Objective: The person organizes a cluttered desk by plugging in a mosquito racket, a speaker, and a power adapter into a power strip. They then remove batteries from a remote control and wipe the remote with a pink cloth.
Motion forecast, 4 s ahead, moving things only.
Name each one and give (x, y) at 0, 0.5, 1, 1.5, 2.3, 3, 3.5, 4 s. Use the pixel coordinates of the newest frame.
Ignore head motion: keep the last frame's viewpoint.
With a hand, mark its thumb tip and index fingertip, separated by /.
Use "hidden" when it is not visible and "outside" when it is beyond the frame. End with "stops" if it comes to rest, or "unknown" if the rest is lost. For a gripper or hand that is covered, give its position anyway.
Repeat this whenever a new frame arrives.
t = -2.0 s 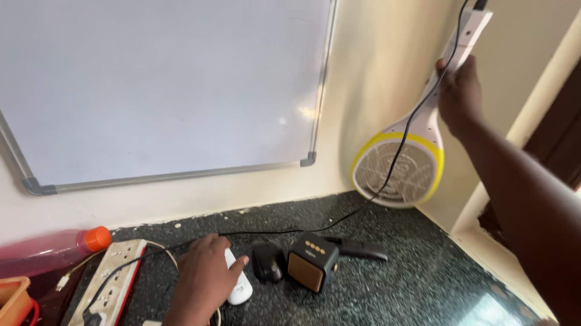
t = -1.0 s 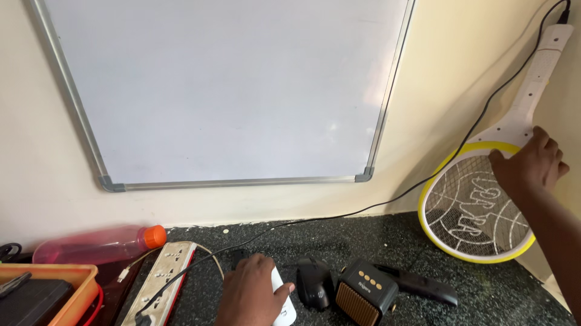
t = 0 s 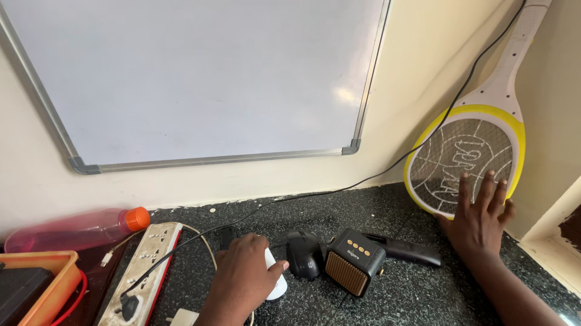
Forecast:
yellow and white mosquito racket: (474, 136) (476, 130) (477, 130) (475, 129) (451, 165) stops
white and red power strip: (142, 278) (142, 278) (142, 278) (142, 278) (142, 278) (147, 280) (172, 246) (172, 245)
left hand: (286, 268)/(264, 258) (284, 269)/(262, 259) (287, 266)/(263, 249) (286, 265)/(262, 249) (277, 251)/(258, 243) outside (160, 289)/(135, 283) (158, 288)/(134, 270)
right hand: (437, 217)/(466, 173) (439, 206)/(478, 167) (440, 206)/(491, 171) (439, 203)/(500, 172) (328, 231)/(331, 220) (279, 265)/(283, 260) stops

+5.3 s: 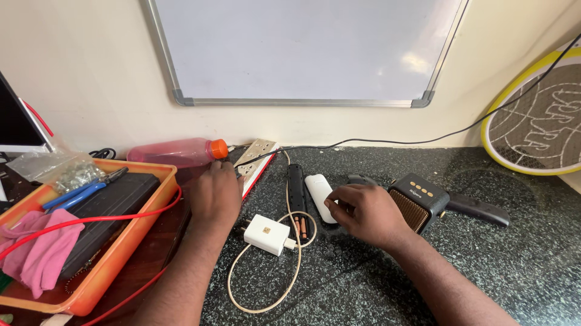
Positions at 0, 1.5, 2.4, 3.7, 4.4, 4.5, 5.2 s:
black plug with cord: (232, 168) (253, 132) (263, 135) (264, 137) (261, 142) stops
white power adapter: (267, 234) (267, 234) (267, 234) (267, 234) (276, 231) (272, 226) (280, 170)
cream USB cable: (292, 283) (292, 283) (292, 283) (292, 283) (299, 274) (297, 259) (294, 242)
left hand: (243, 179)/(229, 176) (260, 132)/(253, 140) (265, 134)/(256, 136) (272, 142)/(251, 138) (282, 258)/(287, 224) (287, 236)/(287, 210) (282, 189)/(289, 155)
right hand: (328, 203)/(335, 206) (322, 215)/(324, 210) (317, 222)/(319, 216) (326, 205)/(330, 204) (328, 208)/(330, 200) (326, 206)/(327, 198) (295, 186)/(299, 157)

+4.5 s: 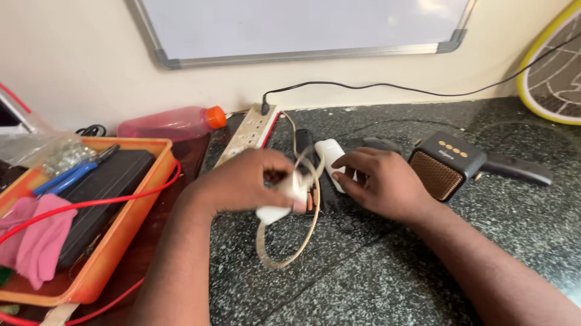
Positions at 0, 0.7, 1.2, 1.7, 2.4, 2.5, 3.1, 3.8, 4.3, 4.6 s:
white power adapter: (280, 201) (285, 139) (205, 104) (238, 125) (253, 146) (251, 146) (251, 145) (239, 119) (229, 131) (230, 135)
cream USB cable: (309, 235) (305, 217) (296, 195) (302, 209) (365, 181) (363, 182) (356, 203) (393, 180) stops
left hand: (296, 212)/(295, 183) (288, 161)/(293, 120) (178, 92)/(196, 84) (218, 101)/(255, 100) (270, 139)/(269, 132) (268, 137)/(268, 131) (261, 126)/(265, 129) (251, 121)/(233, 102) (240, 125)/(221, 116) (245, 133)/(219, 124)
right hand: (338, 177)/(338, 168) (303, 156)/(305, 123) (328, 142)/(341, 142) (340, 149)/(338, 139) (455, 79)/(455, 65) (451, 81)/(433, 75) (358, 110)/(365, 111) (279, 180)/(283, 166) (278, 184)/(285, 170) (280, 181)/(287, 169)

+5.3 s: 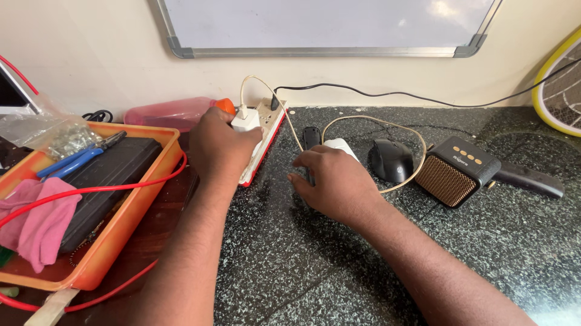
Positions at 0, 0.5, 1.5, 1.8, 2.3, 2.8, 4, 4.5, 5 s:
cream USB cable: (406, 182) (406, 182) (374, 194) (378, 202) (365, 204) (360, 202) (376, 200) (361, 204) (363, 207)
black and gold speaker: (457, 171) (457, 171) (457, 171) (457, 171) (457, 171) (457, 171) (453, 167) (431, 159) (421, 112)
left hand: (259, 133)/(231, 121) (260, 133)/(234, 124) (258, 126)/(217, 109) (292, 124)/(279, 120) (320, 160)/(318, 154) (318, 154)/(317, 138) (328, 147)/(320, 141) (329, 147)/(324, 138) (338, 148)/(341, 129)
right hand: (293, 179)/(299, 167) (290, 182)/(295, 169) (384, 137)/(394, 122) (400, 143)/(410, 153) (344, 155)/(347, 141) (334, 140)/(336, 134) (429, 140)/(464, 155) (417, 180)/(438, 148) (434, 159)/(438, 78)

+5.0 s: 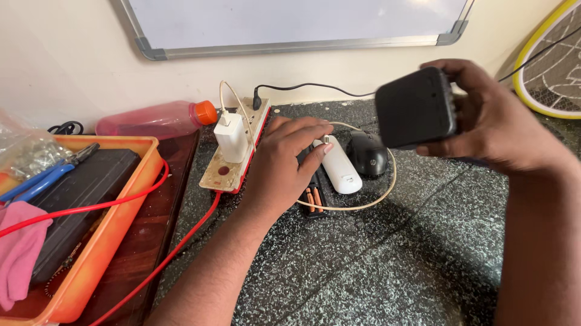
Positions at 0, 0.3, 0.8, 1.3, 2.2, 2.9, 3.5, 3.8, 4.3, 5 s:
cream USB cable: (359, 207) (370, 208) (377, 208) (375, 208) (375, 207) (373, 207) (371, 207) (368, 207) (366, 207) (378, 208)
black and gold speaker: (415, 108) (370, 139) (376, 147) (371, 147) (372, 145) (371, 144) (374, 147) (370, 148) (367, 150) (392, 109)
left hand: (329, 147)/(331, 128) (330, 148)/(331, 132) (325, 142)/(336, 126) (339, 159)/(338, 147) (340, 166)/(339, 157) (335, 164)/(333, 158) (334, 164)/(332, 158) (333, 165)/(332, 158) (333, 164)/(329, 157) (339, 151)/(329, 123)
right hand: (426, 154)/(425, 71) (384, 180)/(363, 109) (374, 183)/(352, 110) (364, 186)/(344, 111) (353, 184)/(343, 110) (356, 176)/(347, 109) (354, 172)/(347, 111) (354, 173)/(346, 112) (352, 173)/(346, 112) (362, 142)/(399, 75)

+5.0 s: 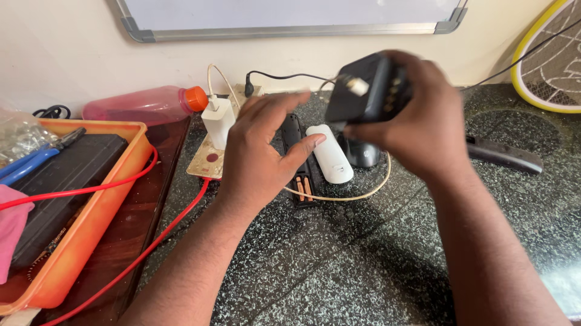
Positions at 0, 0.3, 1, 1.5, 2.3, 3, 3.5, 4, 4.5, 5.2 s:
cream USB cable: (356, 197) (366, 193) (317, 64) (324, 106) (316, 102) stops
black and gold speaker: (368, 89) (468, 34) (450, 45) (419, 92) (405, 100) (396, 94) (387, 97) (362, 97) stops
black computer mouse: (361, 152) (361, 152) (361, 152) (361, 152) (361, 152) (361, 152) (361, 152) (361, 152) (361, 151) (373, 164)
left hand: (322, 138)/(311, 108) (350, 222)/(348, 204) (287, 112)/(276, 61) (297, 134)/(268, 106) (297, 118)/(268, 101) (285, 139)/(277, 117) (286, 142)/(274, 113) (289, 139)/(282, 109) (310, 164)/(292, 115) (314, 178)/(301, 139)
right hand: (348, 131)/(387, 59) (434, 77)/(514, 15) (429, 70)/(498, 27) (399, 94)/(452, 75) (380, 107)/(435, 89) (378, 112)/(428, 81) (362, 117)/(415, 87) (364, 114)/(391, 83) (360, 128)/(378, 141) (349, 160)/(364, 141)

